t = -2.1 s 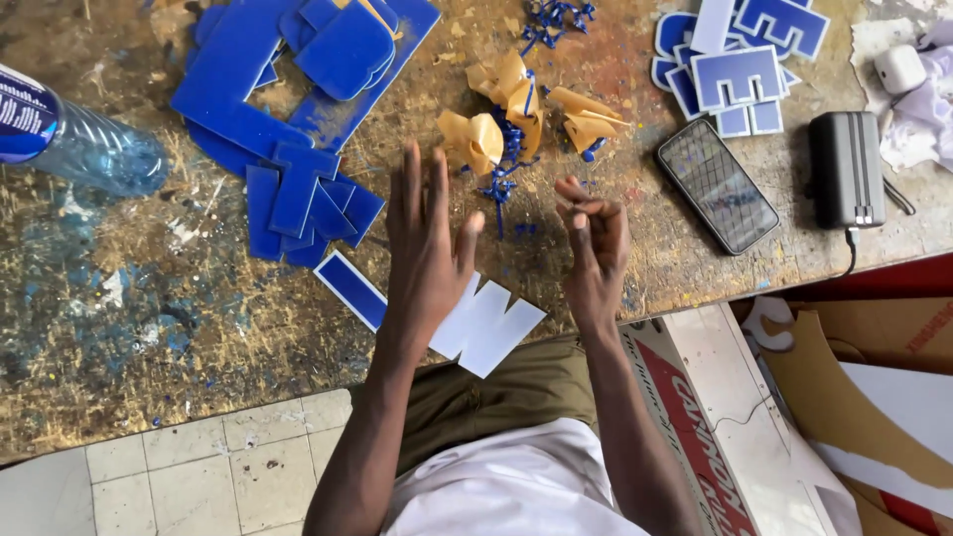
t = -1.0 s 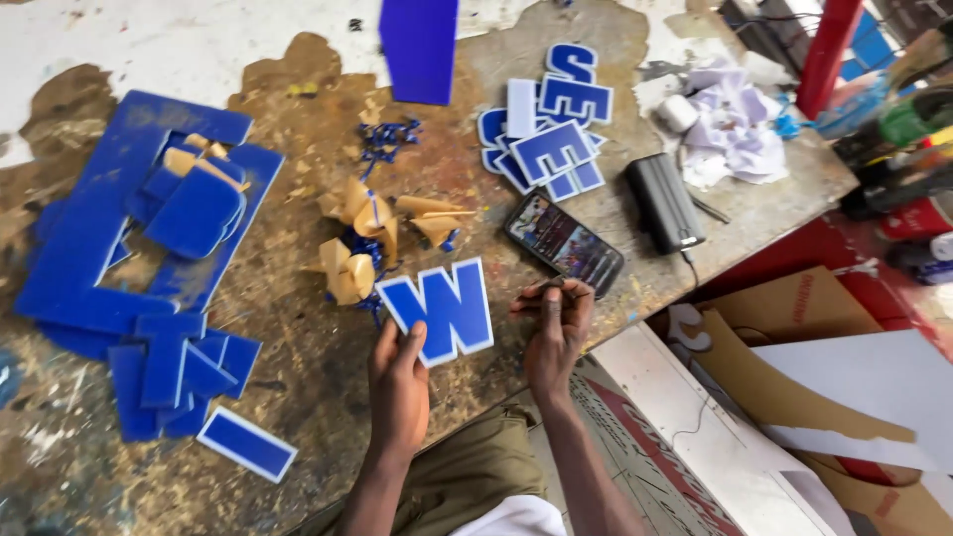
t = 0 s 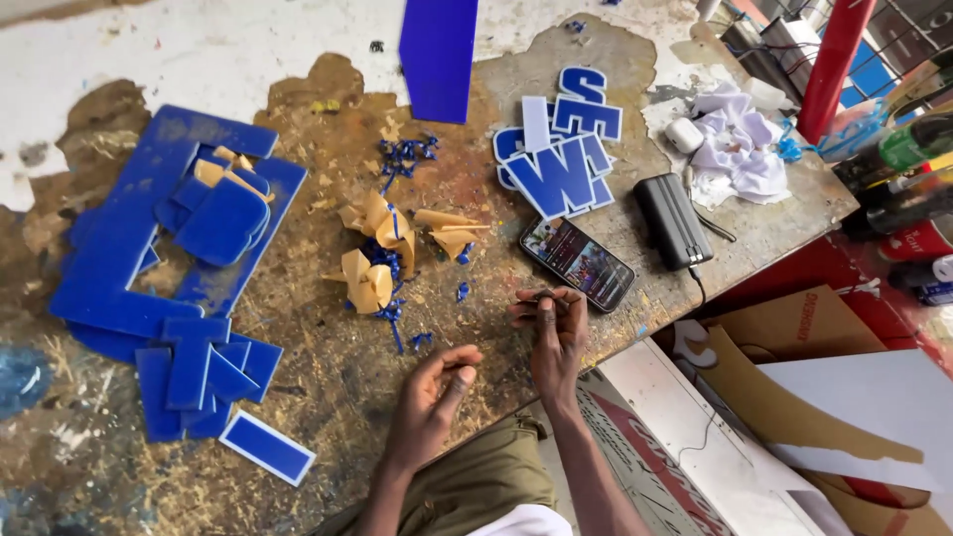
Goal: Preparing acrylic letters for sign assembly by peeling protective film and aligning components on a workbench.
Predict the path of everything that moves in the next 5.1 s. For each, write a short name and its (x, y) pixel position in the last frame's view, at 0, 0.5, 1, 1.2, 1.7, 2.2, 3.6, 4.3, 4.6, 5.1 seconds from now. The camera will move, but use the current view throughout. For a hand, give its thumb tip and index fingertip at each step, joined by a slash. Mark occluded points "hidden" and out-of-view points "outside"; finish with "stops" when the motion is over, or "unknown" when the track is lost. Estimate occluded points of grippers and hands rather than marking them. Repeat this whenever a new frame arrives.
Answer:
blue letter W with white border: (551, 179) (555, 178) (547, 153) (543, 159) stops
blue letter I with white border: (268, 447) (268, 447) (268, 447) (268, 447) (258, 452) (273, 455) (337, 389) (231, 457) (218, 466) (226, 493)
blue acrylic letter T: (192, 356) (192, 356) (192, 356) (192, 356) (192, 356) (192, 356) (235, 374) (220, 461) (205, 462) (236, 445)
small metal blade: hidden hidden hidden hidden (462, 314) (340, 427) hidden hidden hidden (257, 458)
left hand: (471, 373)/(478, 353) (544, 228)/(554, 187) (556, 196)/(540, 148) (520, 286)/(517, 234) (286, 457)/(259, 423) (330, 466)/(262, 420) (253, 408)/(203, 373) (247, 474)/(203, 464) (246, 488)/(226, 475) (247, 486)/(181, 460)
right hand: (549, 302)/(547, 301) (564, 301)/(560, 301) (560, 299)/(555, 295) (553, 297)/(549, 295) (466, 333)/(469, 314) (348, 431)/(339, 431) (385, 380)/(378, 381) (273, 422)/(277, 416) (257, 433)/(262, 428) (276, 449)/(270, 449)

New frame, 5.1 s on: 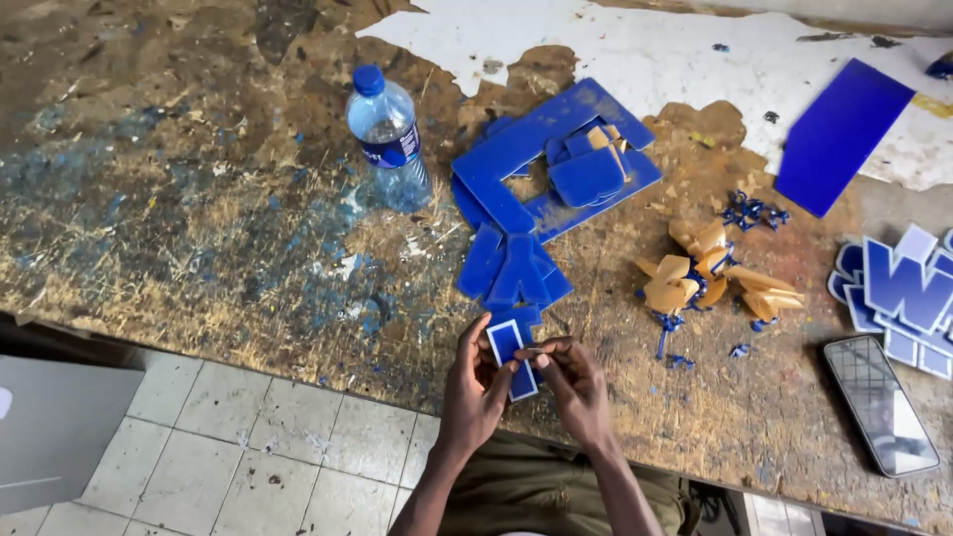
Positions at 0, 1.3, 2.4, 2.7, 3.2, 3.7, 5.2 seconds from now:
blue letter I with white border: (512, 360) (566, 345) (591, 345) (582, 340) (579, 349) (586, 355) (589, 352)
blue acrylic letter T: (523, 333) (586, 325) (610, 330) (607, 336) (601, 331) (608, 335) (619, 330)
small metal blade: (524, 353) (583, 345) hidden hidden hidden hidden hidden
left hand: (511, 366)/(484, 315) (564, 348)/(559, 300) (591, 340)/(595, 302) (587, 336)/(590, 301) (595, 391)/(597, 338) (605, 397)/(605, 346) (611, 398)/(613, 342)
right hand: (542, 357)/(536, 354) (608, 345)/(604, 340) (625, 352)/(622, 348) (624, 351)/(624, 347) (622, 353)/(620, 346) (624, 354)/(620, 348) (636, 354)/(634, 349)

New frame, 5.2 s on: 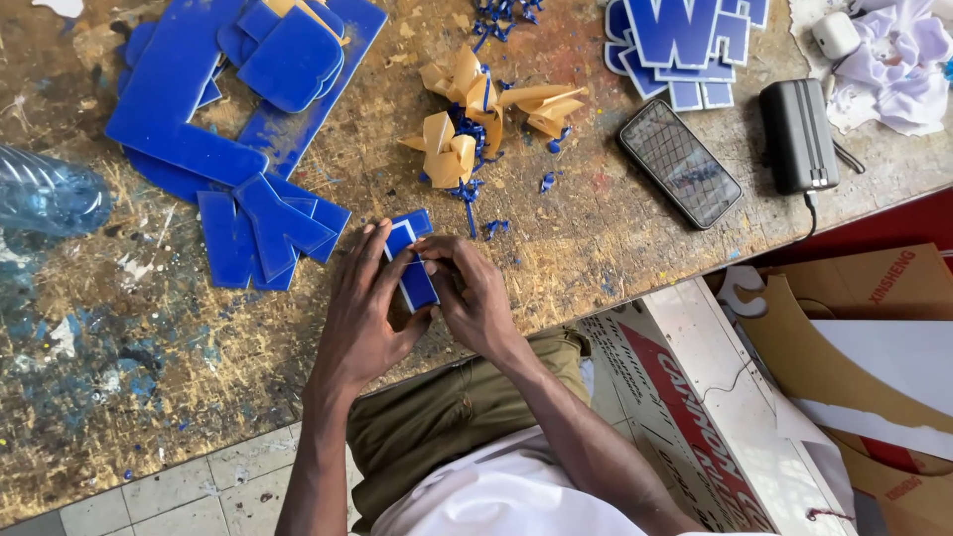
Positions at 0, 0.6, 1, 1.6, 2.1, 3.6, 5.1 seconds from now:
small metal blade: hidden hidden (437, 244) (431, 239) (428, 237) (458, 230) (458, 230)
black charging cable: (813, 222) (813, 222) (813, 222) (813, 222) (813, 222) (728, 275) (925, 224)
left hand: (438, 311)/(413, 252) (429, 313)/(408, 244) (428, 315)/(408, 247) (431, 313)/(411, 249) (429, 313)/(412, 249) (664, 327)/(665, 290) (668, 322)/(664, 314)
right hand: (429, 260)/(423, 256) (440, 253)/(437, 251) (445, 251)/(439, 243) (434, 246)/(425, 237) (430, 244)/(422, 237) (695, 264)/(688, 263) (853, 250)/(837, 223)

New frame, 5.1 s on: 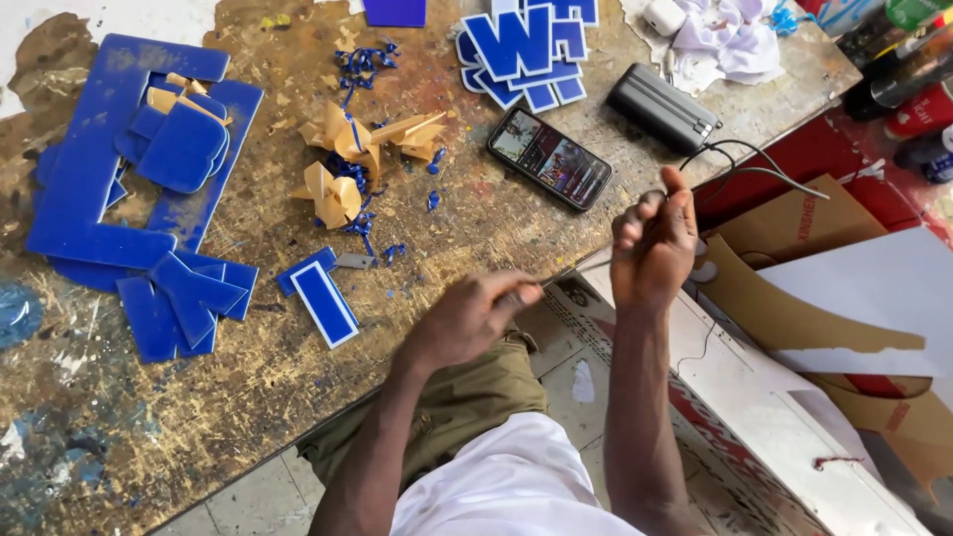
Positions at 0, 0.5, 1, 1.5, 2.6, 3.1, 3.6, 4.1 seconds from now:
black charging cable: (722, 161) (628, 237) (642, 213) (626, 206) (600, 234) stops
left hand: (531, 300)/(537, 294) (547, 256)/(552, 244) (508, 159)/(497, 128) (512, 146)/(496, 121) (388, 270)/(406, 246) (212, 351)/(232, 330) (191, 365)/(200, 346) (279, 344)/(252, 304)
right hand: (688, 197)/(669, 177) (551, 253)/(543, 232) (628, 209)/(631, 205) (615, 204)/(617, 200) (434, 270)/(421, 261) (339, 293)/(331, 289) (329, 285)/(321, 284) (338, 279)/(338, 256)

